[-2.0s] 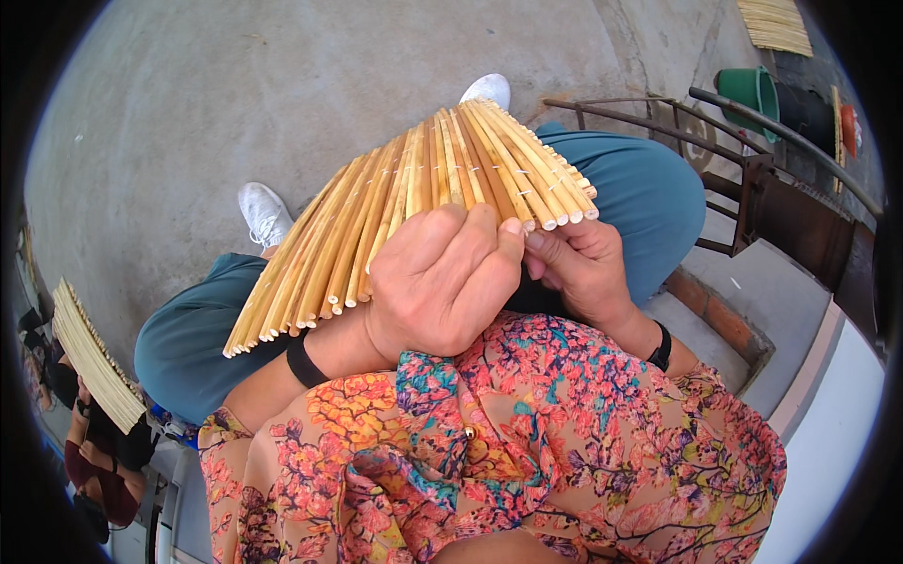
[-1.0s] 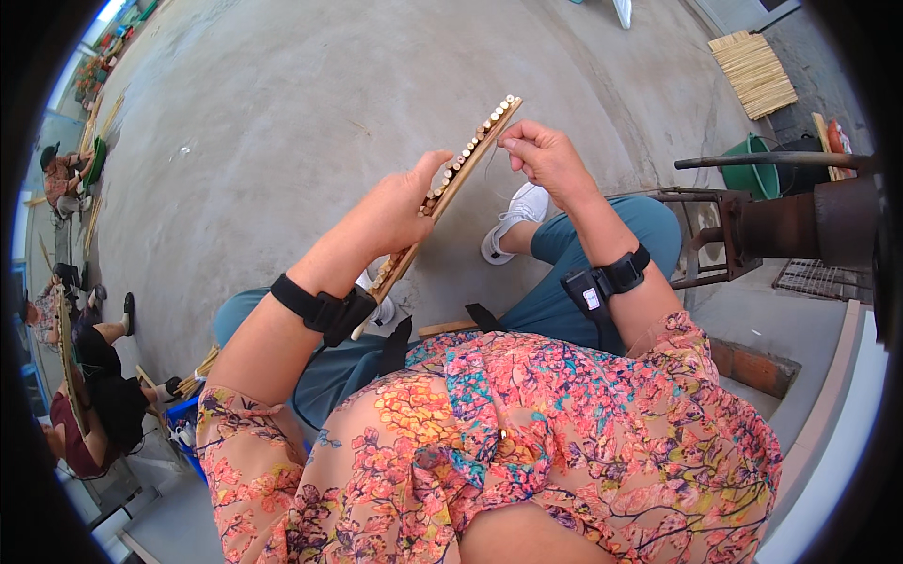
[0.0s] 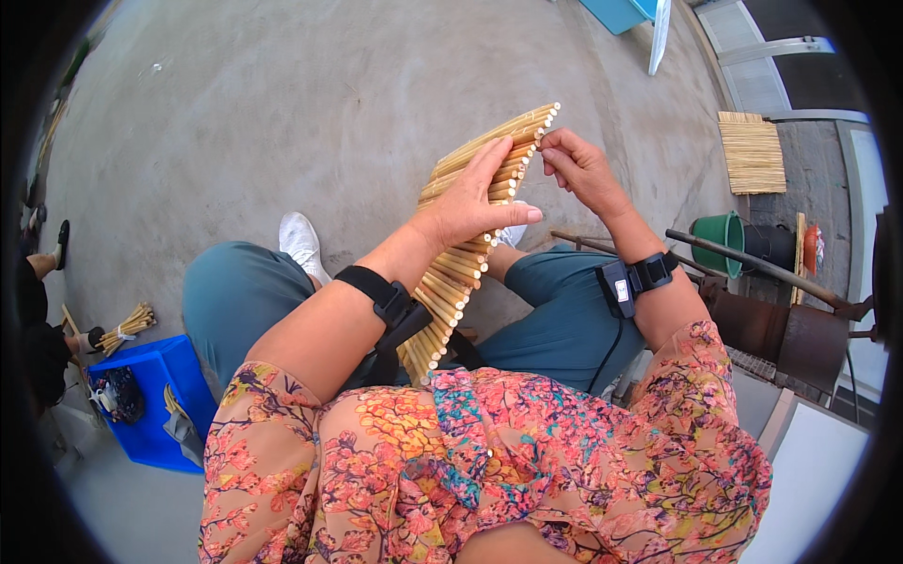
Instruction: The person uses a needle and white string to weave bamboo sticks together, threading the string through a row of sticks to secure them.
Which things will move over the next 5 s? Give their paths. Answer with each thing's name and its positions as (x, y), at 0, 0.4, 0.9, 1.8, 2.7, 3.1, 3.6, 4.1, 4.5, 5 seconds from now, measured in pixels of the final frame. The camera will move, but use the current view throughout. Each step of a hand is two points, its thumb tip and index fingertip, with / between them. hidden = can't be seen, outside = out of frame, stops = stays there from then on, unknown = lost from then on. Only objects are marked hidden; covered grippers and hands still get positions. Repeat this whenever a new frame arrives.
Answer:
woven bamboo stick mat: (466, 228) (484, 238) (484, 245) (483, 242) (480, 243) (478, 246) (478, 210) (432, 133) (362, 179) (341, 170)
white string: hidden hidden hidden hidden hidden (566, 181) (523, 186) (482, 192) (430, 277) hidden
left hand: (533, 211)/(511, 139) (535, 231)/(531, 157) (534, 241)/(535, 162) (531, 230)/(530, 154) (534, 229)/(539, 162) (532, 225)/(542, 157) (503, 180)/(498, 127) (433, 164)/(418, 161) (351, 167)/(338, 149) (356, 155)/(332, 136)
right hand: (545, 152)/(540, 151) (568, 176)/(562, 172) (570, 180)/(566, 177) (568, 172)/(567, 168) (556, 155)/(574, 154) (564, 135)/(573, 145) (585, 143)/(573, 148) (539, 168)/(530, 163) (463, 250)/(455, 251) (392, 211)/(384, 206)

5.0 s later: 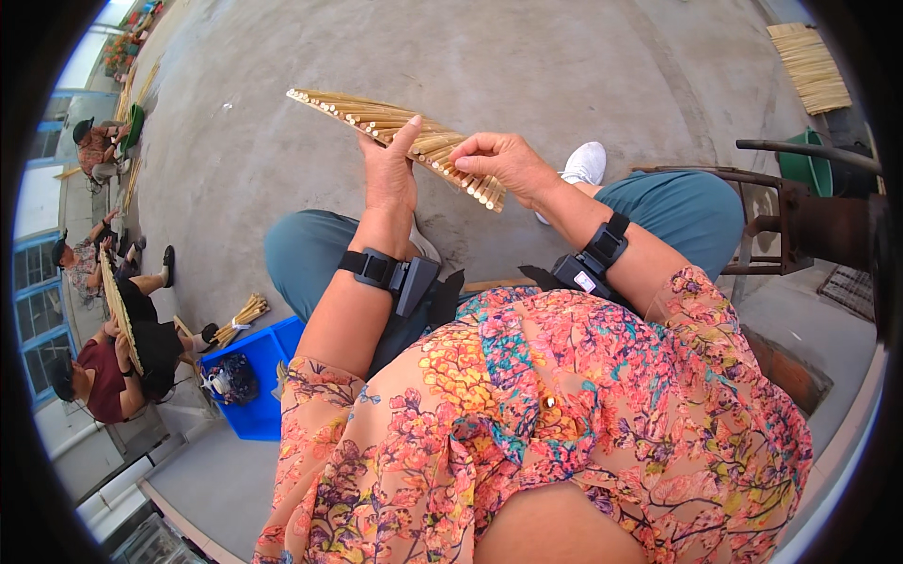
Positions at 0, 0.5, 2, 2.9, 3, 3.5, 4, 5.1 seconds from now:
woven bamboo stick mat: (402, 135) (401, 136) (394, 84) (441, 119) (439, 120) (429, 122) (436, 120) (435, 116)
metal needle: hidden hidden hidden hidden hidden hidden (574, 77) (425, 165)
white string: hidden hidden hidden (532, 126) (554, 125) (534, 133) (505, 157) (472, 201)
left hand: (410, 119)/(386, 107) (444, 156)/(383, 135) (484, 148)/(424, 110) (413, 158)/(396, 118) (412, 158)/(396, 117) (402, 156)/(416, 150) (400, 158)/(415, 146) (398, 168)/(411, 144)
right hand: (458, 163)/(451, 160) (441, 166)/(442, 167) (502, 142)/(500, 139) (649, 35)/(646, 42) (700, 43)/(697, 49) (680, 63)/(681, 68) (577, 74)/(577, 75) (442, 165)/(438, 172)

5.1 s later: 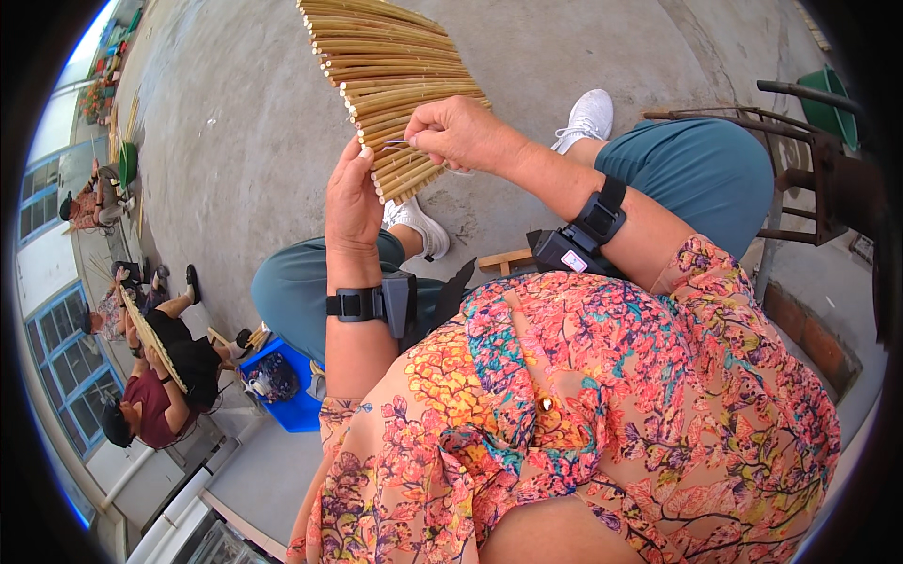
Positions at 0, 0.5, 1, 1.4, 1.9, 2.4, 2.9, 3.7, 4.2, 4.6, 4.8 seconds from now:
woven bamboo stick mat: (397, 87) (398, 88) (397, 88) (396, 86) (398, 86) (400, 86) (445, 77) (462, 46) (495, 51) (486, 57) (479, 58)
metal needle: (395, 142) (393, 146) (394, 146) (393, 146) (395, 147) (398, 147) (493, 126) (542, 85) (569, 114) (559, 116) (554, 115)
white string: (454, 171) (457, 173) (458, 173) (458, 173) (459, 174) (462, 173) (529, 164) hidden hidden hidden hidden
right hand: (413, 139)/(412, 146) (407, 142)/(404, 147) (408, 142)/(406, 148) (408, 143)/(407, 148) (408, 143)/(409, 150) (413, 143)/(412, 148) (514, 125)/(509, 132) (561, 81)/(550, 83) (586, 112)/(575, 112) (571, 114)/(560, 114) (565, 112)/(554, 112)

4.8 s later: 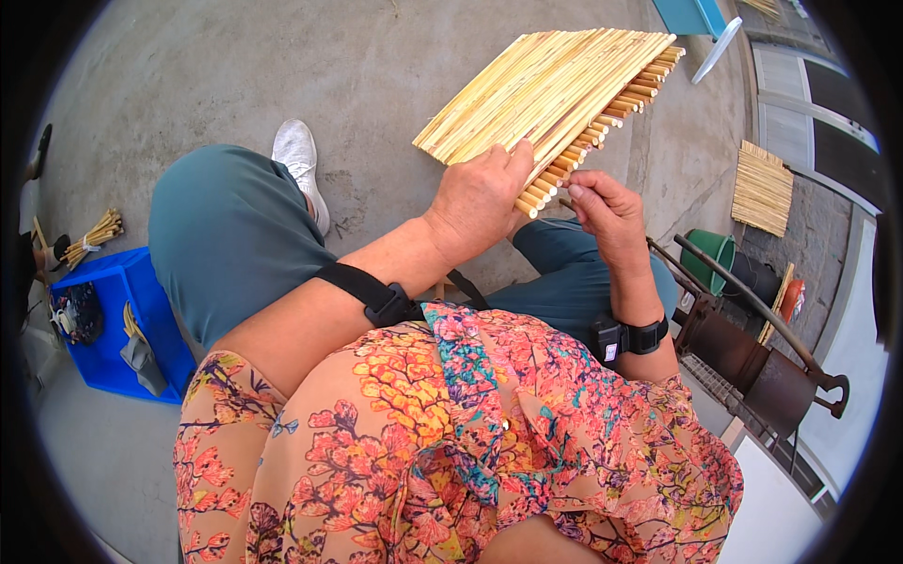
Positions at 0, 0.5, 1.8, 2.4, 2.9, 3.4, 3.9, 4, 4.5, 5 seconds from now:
woven bamboo stick mat: (545, 106) (545, 96) (555, 105) (558, 103) (560, 105) (556, 107) (555, 111) (557, 111) (561, 114) (554, 124)
left hand: (510, 191)/(526, 144) (506, 187)/(525, 132) (520, 193)/(533, 144) (512, 188)/(537, 134) (515, 189)/(540, 137) (513, 186)/(537, 140) (518, 194)/(537, 148) (519, 192)/(539, 145) (525, 206)/(548, 151) (529, 246)/(569, 179)
right hand: (573, 190)/(563, 184) (568, 178)/(562, 179) (575, 174)/(570, 181) (577, 191)/(570, 192) (579, 193)/(572, 196) (576, 190)/(566, 194) (571, 183)/(567, 192) (572, 182)/(568, 188) (578, 192)/(574, 188) (599, 207)/(593, 199)

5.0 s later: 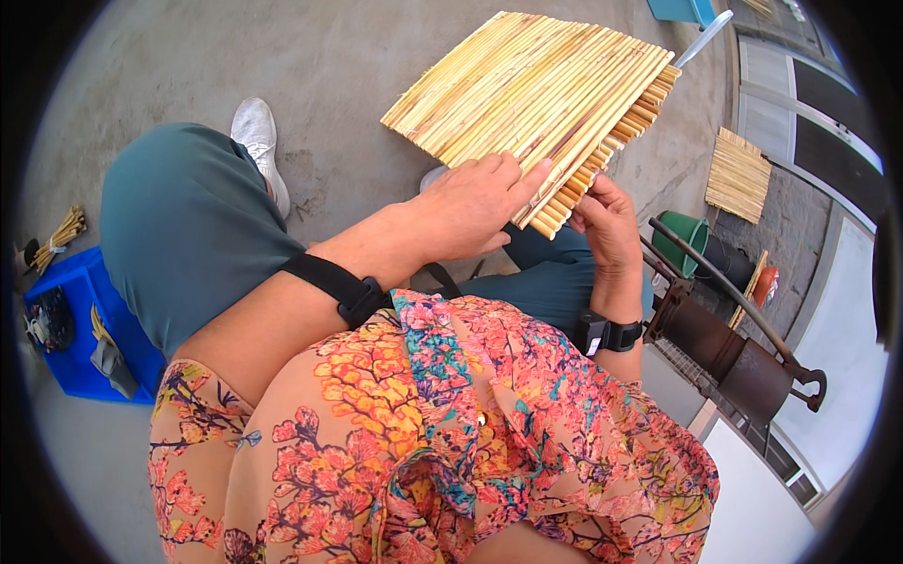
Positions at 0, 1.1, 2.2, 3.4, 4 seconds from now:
woven bamboo stick mat: (533, 104) (541, 105) (514, 37) (556, 80) (560, 75)
white string: hidden hidden (463, 114) (467, 152) hidden
left hand: (500, 232)/(546, 164) (519, 228)/(548, 159) (442, 58)/(438, 40) (464, 106)/(468, 89) (469, 129)/(480, 103)
right hand: (575, 193)/(570, 184) (578, 186)/(570, 176) (487, 71)/(476, 84) (480, 113)/(483, 117) (506, 118)/(503, 122)

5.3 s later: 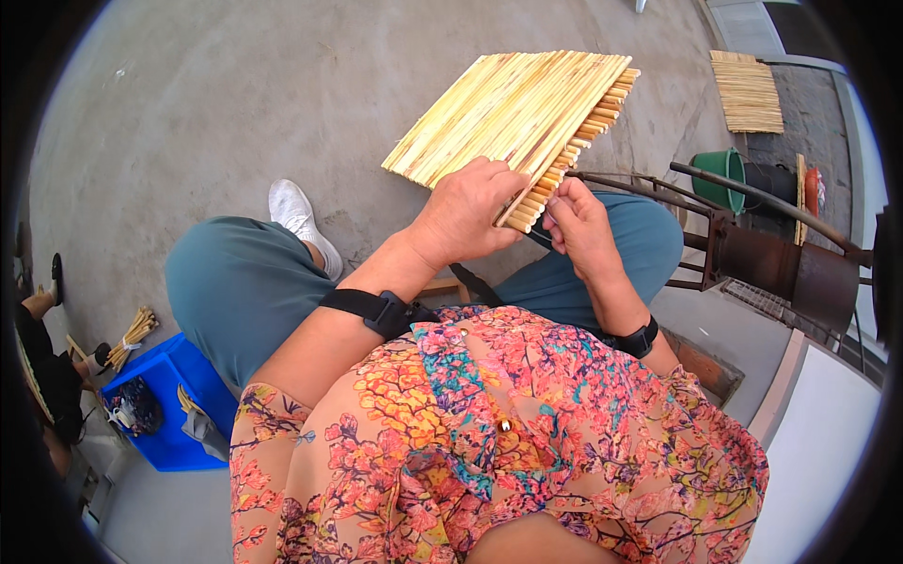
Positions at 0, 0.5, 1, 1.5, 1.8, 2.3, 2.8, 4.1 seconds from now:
woven bamboo stick mat: (515, 124) (517, 126) (514, 127) (521, 126) (519, 131) (413, 192) (400, 131) (394, 137)
metal needle: hidden hidden hidden hidden hidden (473, 195) (470, 79) hidden
left hand: (512, 225)/(523, 189) (511, 228)/(533, 184) (509, 238)/(538, 189) (507, 230)/(544, 193) (444, 156)/(467, 113) (422, 157)/(464, 107) (407, 90)/(397, 53) (427, 62)/(370, 48)
right hand: (549, 196)/(548, 202) (553, 190)/(546, 194) (552, 178)/(552, 186) (568, 170)/(564, 161) (584, 157)/(578, 153) (496, 159)/(471, 127) (562, 71)/(575, 57) (466, 74)/(454, 57)

